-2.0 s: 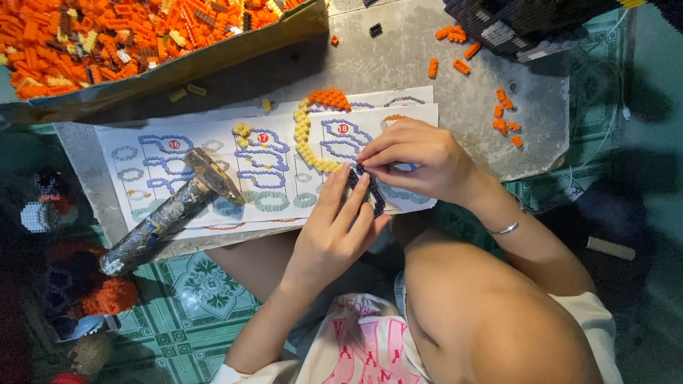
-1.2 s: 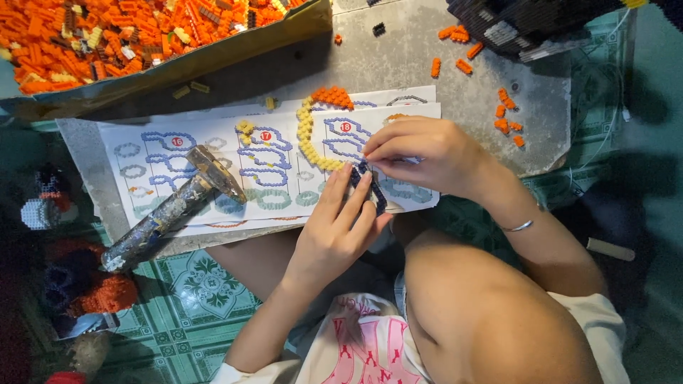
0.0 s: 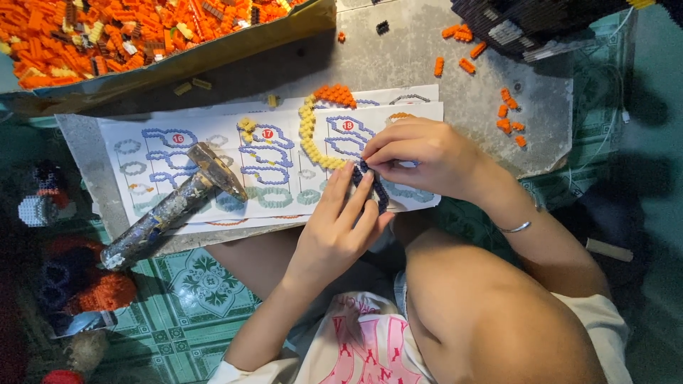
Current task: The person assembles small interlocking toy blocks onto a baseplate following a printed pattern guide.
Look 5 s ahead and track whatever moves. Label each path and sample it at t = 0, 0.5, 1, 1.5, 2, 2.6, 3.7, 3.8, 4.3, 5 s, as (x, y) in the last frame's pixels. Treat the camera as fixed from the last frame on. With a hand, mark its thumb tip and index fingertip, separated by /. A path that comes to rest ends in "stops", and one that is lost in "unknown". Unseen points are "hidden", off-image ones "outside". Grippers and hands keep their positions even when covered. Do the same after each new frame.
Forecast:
curved yellow, orange and navy block assembly: (313, 153) (314, 153) (311, 136) stops
long orange block: (466, 65) (466, 65) (466, 65) (470, 63) (436, 108) (415, 168) (378, 159) stops
left hand: (394, 207)/(377, 201) (395, 210)/(379, 202) (357, 198)/(356, 168) (371, 170)/(362, 156) (374, 175)/(367, 158) (373, 181)/(369, 165) (370, 182)/(368, 166) stops
right hand: (372, 165)/(371, 166) (376, 167)/(373, 166) (493, 101)/(478, 83) (479, 86)/(481, 70) (443, 121)/(429, 85) (426, 169)/(415, 163) (382, 163)/(379, 150) stops

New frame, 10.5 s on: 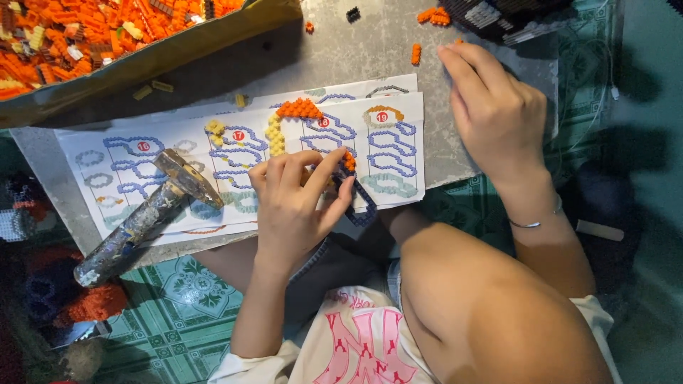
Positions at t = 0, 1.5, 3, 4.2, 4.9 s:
long orange block: (458, 43) (404, 131) (382, 163) (355, 167) (355, 166)
left hand: (351, 176)/(340, 150) (354, 183)/(338, 163) (360, 193)/(347, 164) stops
right hand: (467, 78)/(443, 52) (406, 140)/(409, 133) (388, 167)/(386, 165) (364, 170)/(389, 181) (365, 172)/(389, 181)

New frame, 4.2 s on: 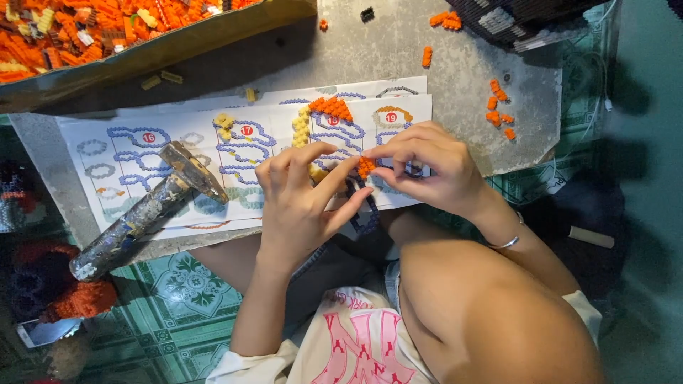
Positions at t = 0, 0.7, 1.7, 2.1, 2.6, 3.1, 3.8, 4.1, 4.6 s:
left hand: (368, 192)/(356, 164) (368, 193)/(356, 165) (368, 194)/(356, 166) (368, 195)/(356, 167) (367, 195)/(357, 166) (366, 193)/(358, 166) (372, 181)/(373, 161) (373, 183)/(361, 149) (372, 185)/(360, 152)
right hand: (375, 169)/(400, 180) (375, 170)/(399, 179) (372, 169)/(393, 180) (372, 169)/(391, 180) (370, 171)/(389, 179) (375, 167)/(373, 171) (439, 137)/(418, 123) (437, 137)/(417, 121) (419, 129)/(421, 132)

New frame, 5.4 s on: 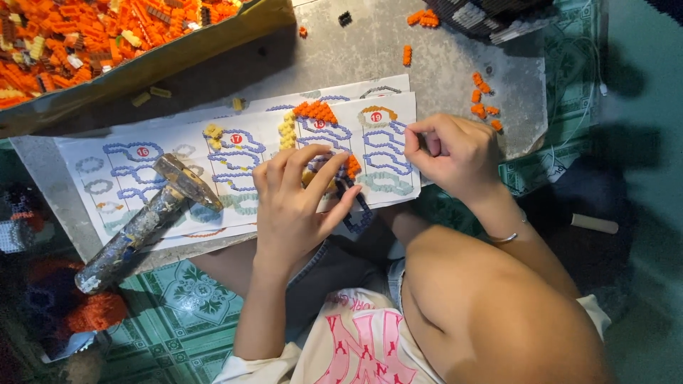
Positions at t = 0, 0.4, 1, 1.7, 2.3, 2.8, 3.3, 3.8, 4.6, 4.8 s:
curved yellow, orange and navy block assembly: (287, 141) (287, 141) (288, 150) (288, 148) (288, 148) (287, 149) (288, 148) (288, 148) (296, 169) (296, 169)
left hand: (356, 185)/(344, 153) (357, 185)/(343, 156) (351, 195)/(353, 183) (346, 188)/(353, 175) (347, 186)/(356, 169) (345, 187)/(355, 167) (344, 190)/(358, 168) (343, 191)/(356, 169) (347, 333)/(380, 313) (362, 345)/(393, 338)
right hand: (410, 131)/(417, 136) (410, 130)/(417, 135) (413, 128)/(413, 129) (410, 131)/(401, 124) stops

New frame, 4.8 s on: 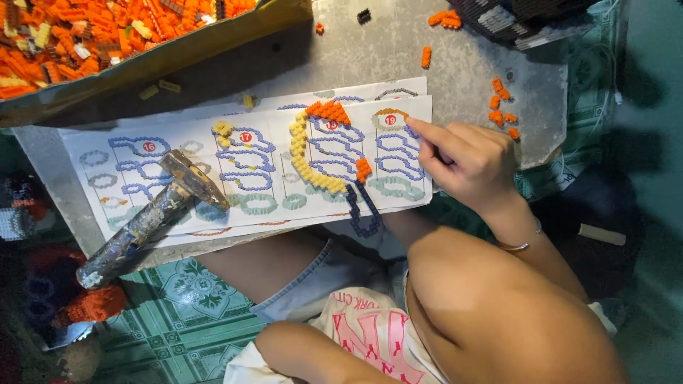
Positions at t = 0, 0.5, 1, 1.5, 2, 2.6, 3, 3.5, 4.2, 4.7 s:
curved yellow, orange and navy block assembly: (304, 169) (304, 169) (296, 151) (297, 152) (297, 152) (296, 149) (294, 149) (305, 142) stops
long orange block: (365, 167) (365, 167) (363, 166) (364, 165) (364, 164) (362, 166) (351, 177) (341, 177) stops
tiny red-orange block: (320, 28) (320, 28) (360, 92) (377, 160) (380, 165) (357, 152) (370, 156) (380, 169) (375, 174) (343, 170)
left hand: (370, 359)/(401, 350) (290, 186)/(292, 188) (368, 184)/(343, 168) (357, 180)/(350, 167) (364, 180)/(351, 160) (368, 183)/(350, 162) (350, 189)/(342, 174) (340, 187)/(333, 172) stops
right hand: (427, 134)/(411, 124) (373, 86)/(379, 58) (357, 95)/(357, 84) (386, 164)/(382, 162) (387, 166)/(385, 164) (371, 147)/(364, 147) (378, 156)/(377, 157) (388, 170)/(386, 169) (385, 174)/(380, 176) (356, 175)/(341, 161)

